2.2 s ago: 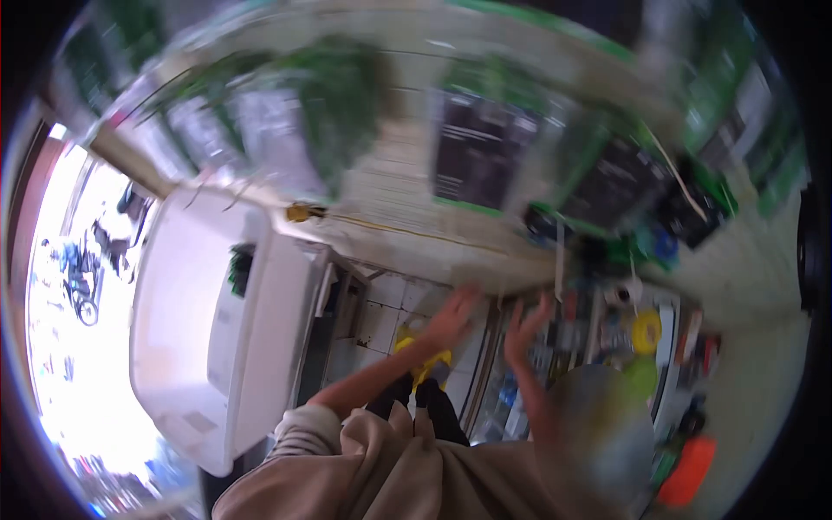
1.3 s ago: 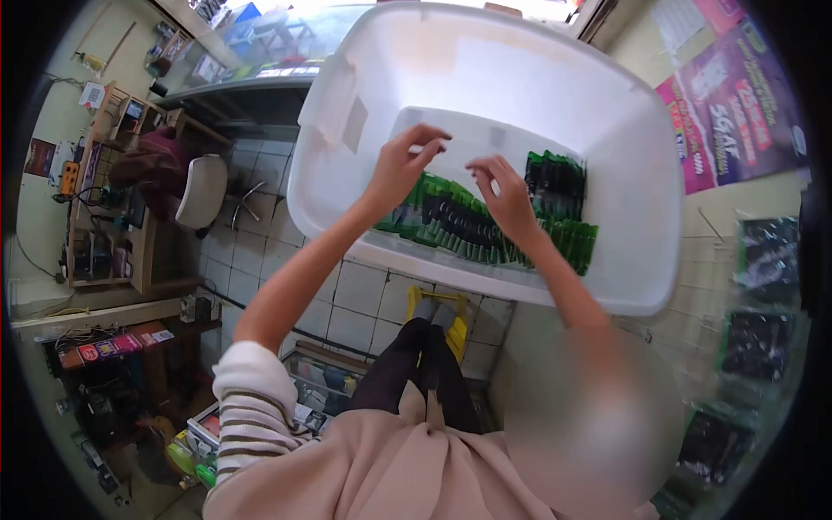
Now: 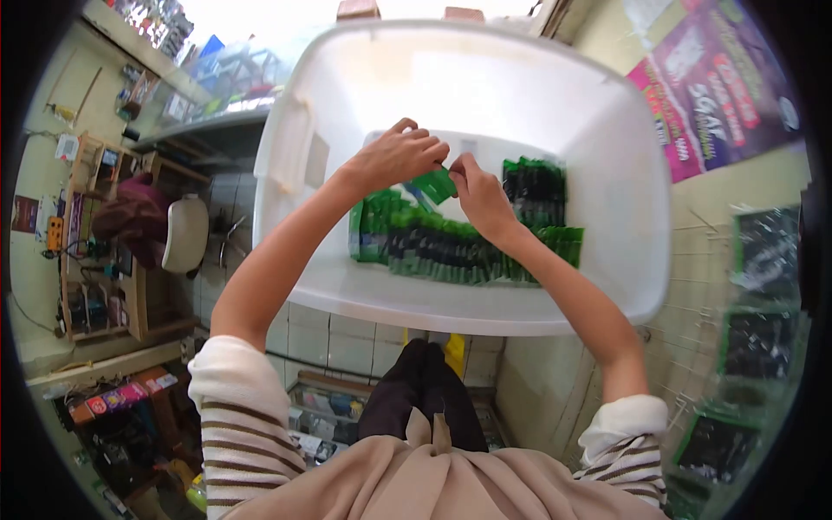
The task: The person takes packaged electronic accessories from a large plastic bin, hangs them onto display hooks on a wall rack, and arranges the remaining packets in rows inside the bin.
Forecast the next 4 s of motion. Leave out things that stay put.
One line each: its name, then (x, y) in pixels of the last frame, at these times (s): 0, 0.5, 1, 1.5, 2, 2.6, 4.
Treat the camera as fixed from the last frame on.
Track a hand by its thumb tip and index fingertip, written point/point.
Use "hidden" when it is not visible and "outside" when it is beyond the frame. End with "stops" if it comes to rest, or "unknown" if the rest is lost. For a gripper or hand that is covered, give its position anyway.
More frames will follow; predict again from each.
green and black cable packet: (430, 190) (677, 355) (617, 505) outside outside outside hidden
left hand: (438, 167)/(431, 158) (673, 312)/(660, 300) (639, 479)/(653, 464) outside outside outside (351, 350)/(357, 343)
right hand: (453, 177)/(458, 177) (618, 382)/(683, 371) (603, 495)/(627, 484) outside outside outside (492, 408)/(493, 403)

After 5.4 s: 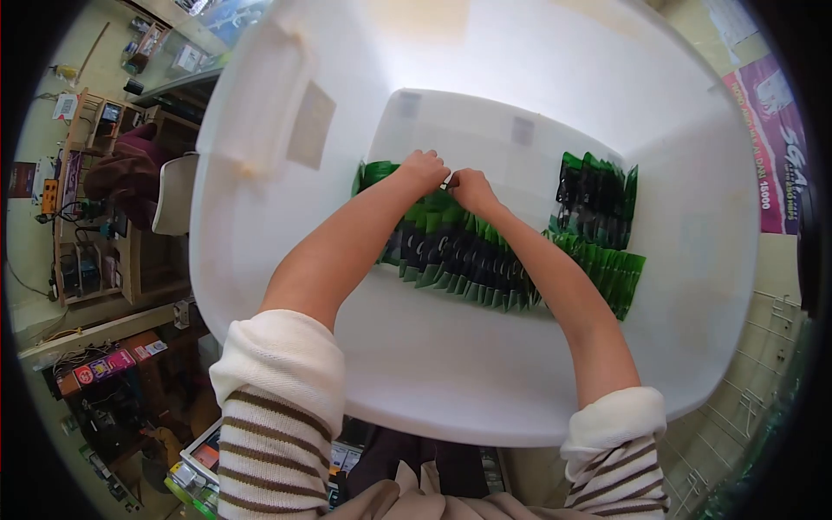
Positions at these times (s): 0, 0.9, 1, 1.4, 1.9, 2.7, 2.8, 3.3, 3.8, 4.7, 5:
green and black cable packet: (437, 200) hidden hidden hidden outside outside outside outside stops

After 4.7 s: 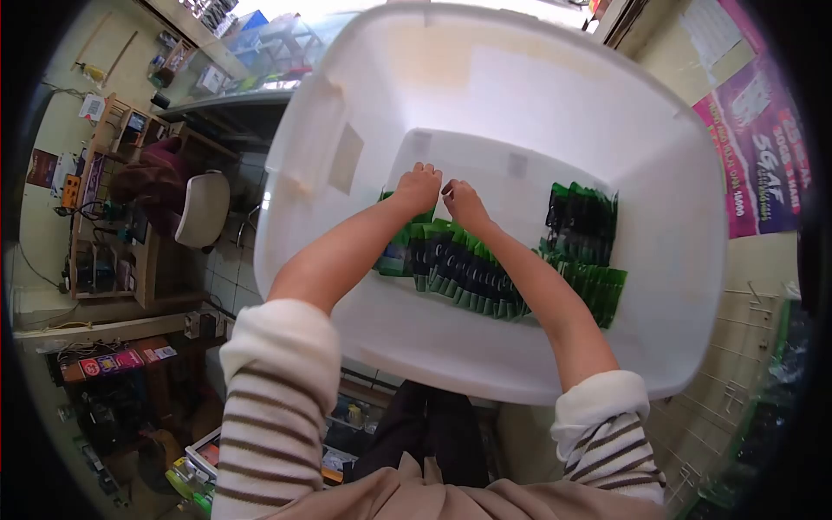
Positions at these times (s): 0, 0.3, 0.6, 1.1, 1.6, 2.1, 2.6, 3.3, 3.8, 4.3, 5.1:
green and black cable packet: hidden (423, 220) (426, 213) (526, 206) hidden outside outside outside outside stops
left hand: (433, 193)/(434, 181) (424, 205)/(425, 194) (426, 205)/(429, 197) (539, 176)/(531, 158) unknown
right hand: (445, 197)/(446, 192) (426, 209)/(435, 206) (432, 203)/(441, 198) (573, 185)/(588, 181) unknown

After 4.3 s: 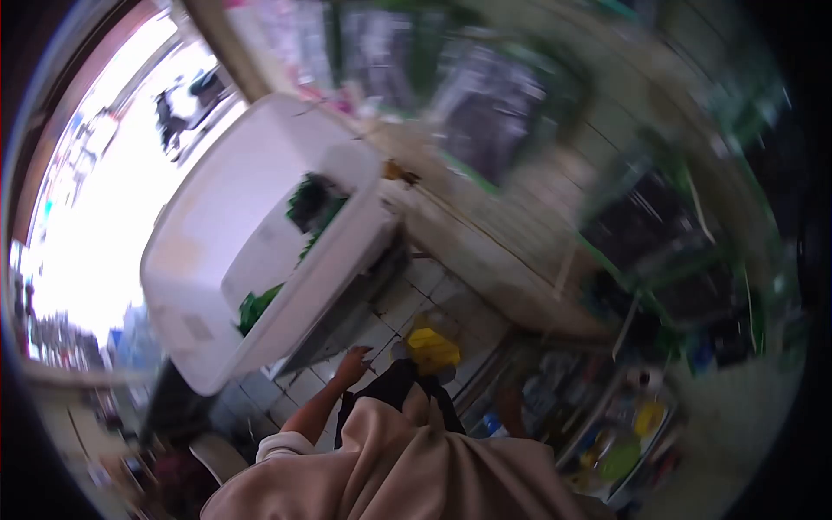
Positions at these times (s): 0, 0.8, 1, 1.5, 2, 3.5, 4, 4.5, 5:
green and black cable packet: hidden hidden hidden (271, 305) (264, 307) (435, 251) (568, 366) (584, 362) (608, 317)
left hand: (368, 363)/(371, 349) (167, 320)/(168, 313) (192, 279)/(192, 277) (257, 298)/(256, 293) (252, 298)/(248, 297) (419, 253)/(412, 231) (560, 348)/(569, 349) (592, 349)/(595, 336) (611, 308)/(615, 304)
right hand: (495, 398)/(498, 391) (188, 264)/(187, 267) (212, 267)/(213, 269) (267, 294)/(265, 294) (257, 301)/(258, 298) (455, 267)/(455, 229) (584, 369)/(592, 360) (609, 368)/(608, 366) (628, 322)/(629, 321)

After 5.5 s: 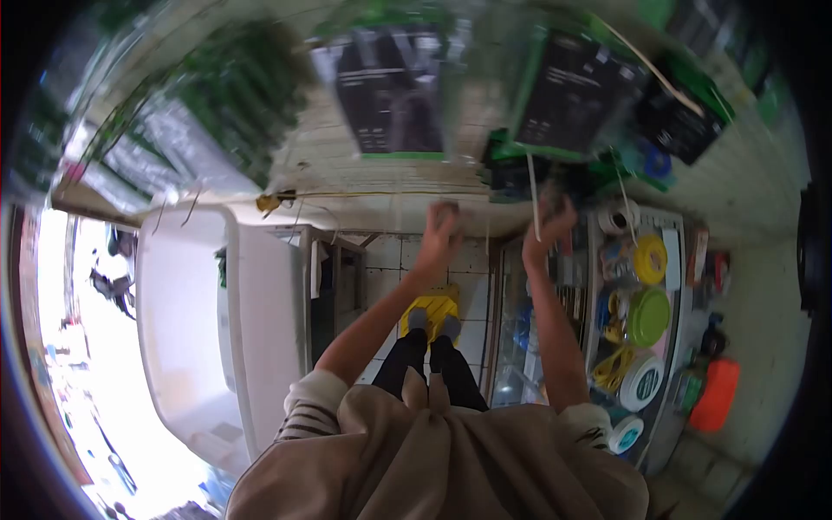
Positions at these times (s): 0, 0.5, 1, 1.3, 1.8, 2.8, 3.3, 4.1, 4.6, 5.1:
green and black cable packet: hidden (255, 390) (255, 390) (255, 390) (259, 382) (146, 395) (124, 331) (502, 291) (514, 240) (517, 177)
left hand: (463, 233)/(466, 214) (342, 420)/(340, 415) (232, 453)/(226, 452) (210, 397)/(211, 394) (256, 383)/(249, 377) (146, 406)/(147, 407) (127, 320)/(132, 327) (471, 283)/(472, 279) (503, 224)/(500, 217) (503, 172)/(505, 149)
right hand: (541, 198)/(562, 196) (417, 327)/(416, 325) (193, 389)/(191, 393) (213, 376)/(216, 374) (258, 374)/(256, 366) (134, 369)/(139, 364) (161, 331)/(132, 310) (515, 285)/(521, 267) (534, 231)/(534, 227) (534, 161)/(542, 160)

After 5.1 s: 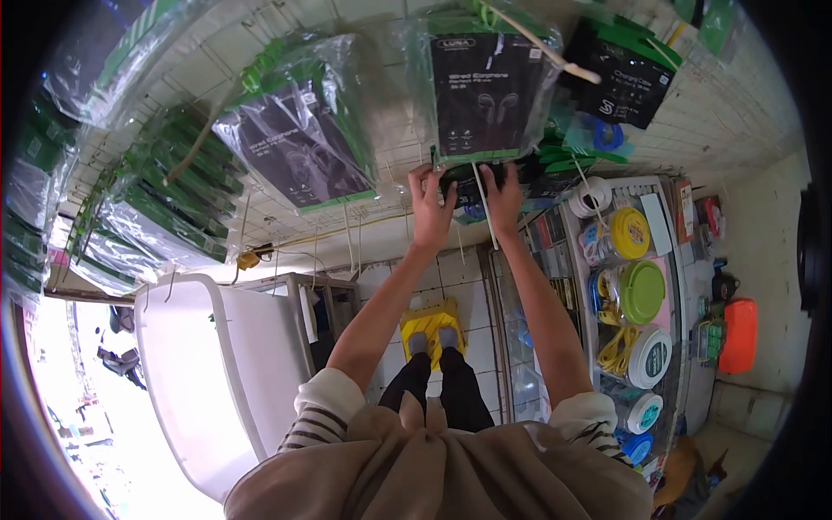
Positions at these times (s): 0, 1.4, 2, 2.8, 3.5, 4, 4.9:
green and black cable packet: hidden (246, 488) (295, 441) (173, 460) (249, 341) (479, 281) (466, 193)
left hand: (452, 186)/(448, 164) (217, 484)/(217, 477) (290, 443)/(288, 448) (178, 464)/(180, 453) (234, 351)/(242, 331) (456, 281)/(452, 273) (449, 187)/(437, 187)
right hand: (482, 167)/(492, 163) (216, 460)/(220, 459) (295, 440)/(291, 432) (187, 457)/(179, 453) (260, 322)/(257, 310) (503, 282)/(502, 272) (485, 182)/(491, 178)

